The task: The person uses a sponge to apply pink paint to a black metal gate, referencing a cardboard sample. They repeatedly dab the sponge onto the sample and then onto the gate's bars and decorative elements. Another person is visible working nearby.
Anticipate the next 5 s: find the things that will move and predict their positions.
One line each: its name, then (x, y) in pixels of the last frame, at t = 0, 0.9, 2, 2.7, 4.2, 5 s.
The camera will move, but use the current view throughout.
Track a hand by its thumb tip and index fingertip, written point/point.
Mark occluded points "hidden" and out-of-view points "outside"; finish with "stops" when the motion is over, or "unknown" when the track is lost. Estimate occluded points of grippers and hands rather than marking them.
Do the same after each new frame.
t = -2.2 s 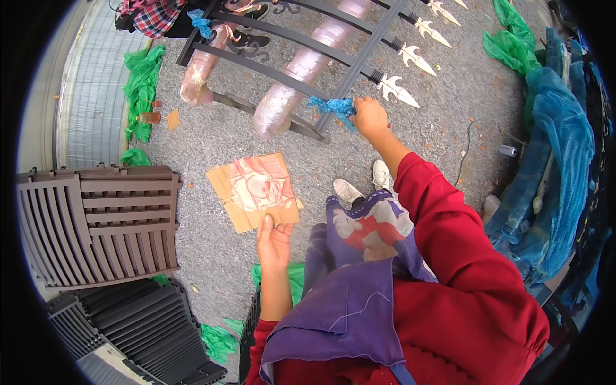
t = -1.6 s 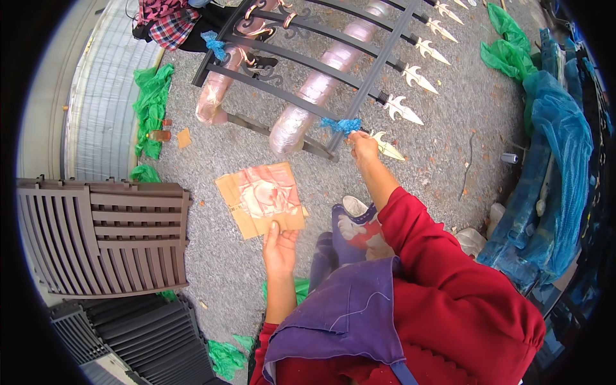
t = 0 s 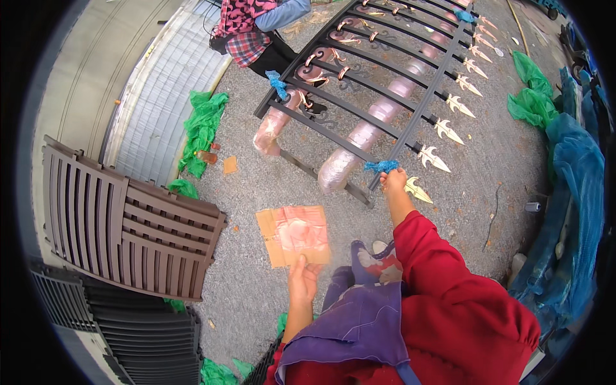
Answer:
paint-smeared cardboard piece: (294, 236) (321, 211) (411, 188) (415, 189) (330, 226) (336, 226)
paint-stained yellow sponge: hidden (360, 231) (466, 171) (443, 182) (427, 188) (424, 176)
left hand: (302, 258)/(303, 251) (327, 236)/(332, 229) (406, 218)/(408, 218) (417, 217)/(418, 219) (328, 247)/(330, 246) (332, 246)/(334, 246)
right hand: (392, 171)/(396, 169) (393, 196)/(389, 191) (471, 177)/(458, 170) (446, 188)/(447, 176) (421, 193)/(426, 191) (426, 181)/(427, 175)

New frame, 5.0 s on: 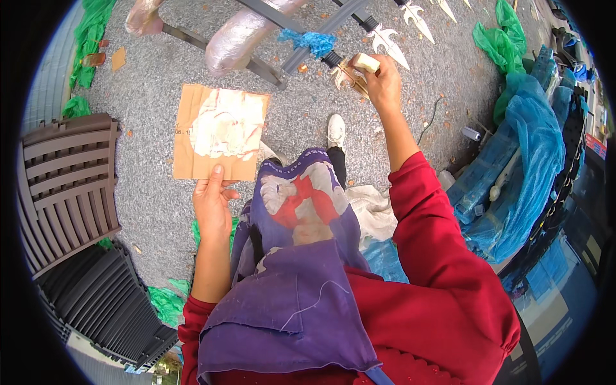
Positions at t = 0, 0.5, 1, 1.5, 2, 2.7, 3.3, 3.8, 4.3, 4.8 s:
paint-stained yellow sponge: (364, 64) (375, 61) (357, 68) (356, 53) (360, 60) (352, 70) (351, 71) (355, 61) (351, 66) (356, 60)
right hand: (366, 71)/(368, 63) (373, 65)/(371, 60) (360, 67)/(360, 60) (350, 65)/(355, 60) (352, 66)/(358, 66) (341, 75)/(350, 77) (342, 82)/(350, 82) (357, 70)/(362, 66) (356, 69)/(357, 63) (355, 66)/(356, 59)

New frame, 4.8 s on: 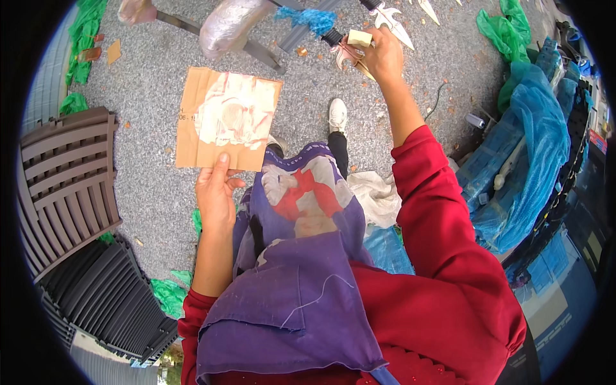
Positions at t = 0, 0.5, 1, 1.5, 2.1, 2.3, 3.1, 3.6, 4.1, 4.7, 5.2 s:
paint-smeared cardboard piece: (228, 119) (241, 113) (286, 96) (290, 93) (284, 89) (301, 92) (288, 109) (295, 110) (296, 101) (299, 109) (315, 111)
paint-stained yellow sponge: (359, 39) (399, 54) (376, 90) (369, 111) (358, 127) (360, 128) (368, 127) (369, 131) (351, 143) (376, 137) (352, 137)
left hand: (223, 155)/(227, 152) (234, 151)/(238, 147) (275, 136)/(278, 136) (275, 134)/(280, 132) (272, 126)/(277, 125) (281, 130)/(285, 128) (279, 141)/(282, 140) (284, 143)/(286, 140) (285, 137)/(287, 134) (288, 143)/(292, 144) (303, 149)/(302, 145)
right hand: (358, 46)/(359, 39) (388, 60)/(396, 56) (366, 98)/(372, 84) (365, 114)/(361, 115) (358, 133)/(352, 129) (353, 131)/(351, 127) (356, 130)/(356, 119) (356, 134)/(356, 123) (350, 145)/(345, 138) (370, 141)/(367, 129) (350, 142)/(353, 129)

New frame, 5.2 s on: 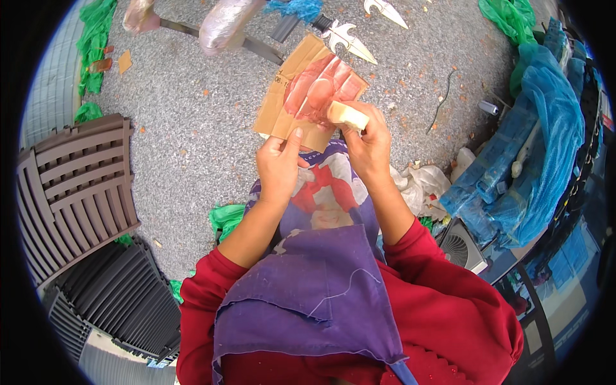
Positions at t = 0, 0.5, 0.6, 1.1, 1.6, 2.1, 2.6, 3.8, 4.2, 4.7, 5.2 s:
paint-smeared cardboard piece: (309, 93) (311, 90) (298, 92) (270, 97) (260, 99) (260, 98) (260, 98) (253, 100) stops
paint-stained yellow sponge: (346, 116) (328, 130) (347, 115) (364, 35) (357, 40) (350, 53) (366, 30) (372, 18) (354, 30) (344, 57) (360, 36)
left hand: (299, 131)/(300, 129) (299, 129)/(300, 128) (286, 126)/(289, 127) (262, 130)/(265, 128) (254, 131)/(259, 131) (252, 129)/(257, 129) (253, 130)/(258, 129) (249, 131)/(254, 131) stops
right hand: (345, 121)/(346, 107) (341, 128)/(332, 114) (352, 118)/(347, 105) (370, 46)/(372, 39) (365, 50)/(371, 45) (365, 57)/(364, 51) (366, 35)/(368, 25) (371, 27)/(373, 18) (351, 42)/(359, 43) (351, 63)/(352, 53) (365, 38)/(367, 31)

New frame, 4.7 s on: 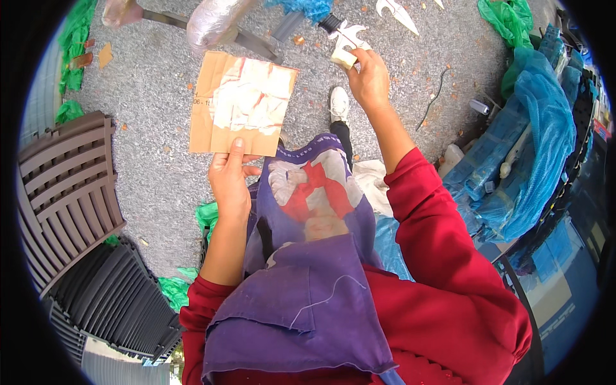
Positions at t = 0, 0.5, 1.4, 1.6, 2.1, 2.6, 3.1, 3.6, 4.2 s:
paint-smeared cardboard piece: (242, 104) (239, 107) (236, 108) (236, 109) (238, 108) (241, 104) (241, 105) (246, 105) (215, 90)
paint-stained yellow sponge: (343, 59) (361, 37) (353, 35) (349, 35) (323, 86) (375, 57) (383, 71) (401, 84) (416, 115)
left hand: (238, 140)/(244, 139) (236, 142)/(241, 141) (234, 144)/(239, 141) (234, 143)/(239, 141) (235, 143)/(241, 142) (235, 140)/(240, 140) (234, 138)/(238, 139) (238, 140)/(243, 139) (219, 131)/(220, 129)
right hand: (349, 65)/(352, 55) (366, 39)/(369, 31) (364, 35)/(357, 30) (361, 36)/(358, 29) (338, 86)/(332, 78) (377, 65)/(386, 60) (390, 77)/(389, 71) (392, 85)/(400, 80) (410, 117)/(414, 114)

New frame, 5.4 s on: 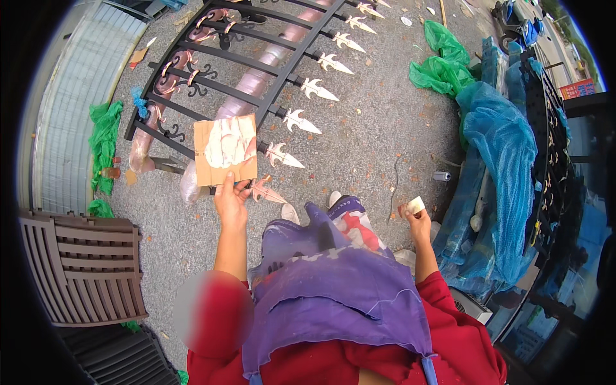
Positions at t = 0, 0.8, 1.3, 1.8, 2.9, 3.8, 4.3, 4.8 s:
paint-smeared cardboard piece: (226, 150) (292, 108) (316, 81) (302, 91) (267, 149) stops
paint-stained yellow sponge: (413, 207) (406, 104) (352, 70) (329, 84) (322, 87) (321, 95) (312, 92) (313, 94)
left hand: (229, 174)/(232, 173) (299, 130)/(301, 133) (321, 104)/(322, 108) (305, 112)/(309, 116) (276, 165)/(279, 166) stops
right hand: (407, 213)/(411, 208) (405, 111)/(406, 103) (354, 76)/(349, 64) (337, 85)/(327, 78) (318, 93)/(321, 91) (318, 101)/(322, 102) (310, 99)/(314, 96) (311, 101)/(315, 98)

